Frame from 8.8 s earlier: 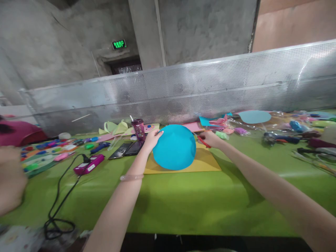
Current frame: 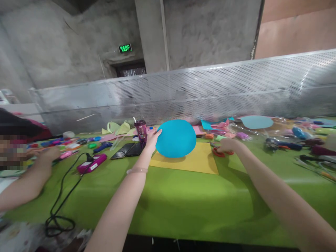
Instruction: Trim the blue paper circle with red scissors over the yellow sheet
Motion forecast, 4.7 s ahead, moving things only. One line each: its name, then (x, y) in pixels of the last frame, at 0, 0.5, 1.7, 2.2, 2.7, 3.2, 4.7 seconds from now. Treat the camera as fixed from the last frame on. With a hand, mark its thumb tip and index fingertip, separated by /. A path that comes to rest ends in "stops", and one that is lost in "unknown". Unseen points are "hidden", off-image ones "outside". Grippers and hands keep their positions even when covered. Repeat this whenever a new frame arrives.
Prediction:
blue paper circle: (176, 139) (179, 145) stops
red scissors: (219, 152) (212, 136) (209, 139) (208, 139) (208, 139) (208, 139) (209, 141)
right hand: (219, 151)/(224, 154) (214, 140)/(215, 139) (202, 140)/(201, 138) (201, 139)/(201, 139) (201, 139)/(201, 140) stops

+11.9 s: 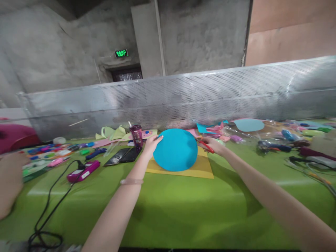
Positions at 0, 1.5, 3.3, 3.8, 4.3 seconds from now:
blue paper circle: (175, 150) (176, 152) (180, 156) (181, 145) (180, 148)
left hand: (163, 136)/(163, 136) (165, 137)/(165, 138) (170, 141)/(171, 141) (169, 141)/(168, 143) (167, 140)/(167, 141)
right hand: (197, 144)/(199, 146) (198, 144)/(199, 146) (193, 143)/(197, 140) (196, 137)/(200, 137) (196, 138)/(197, 140)

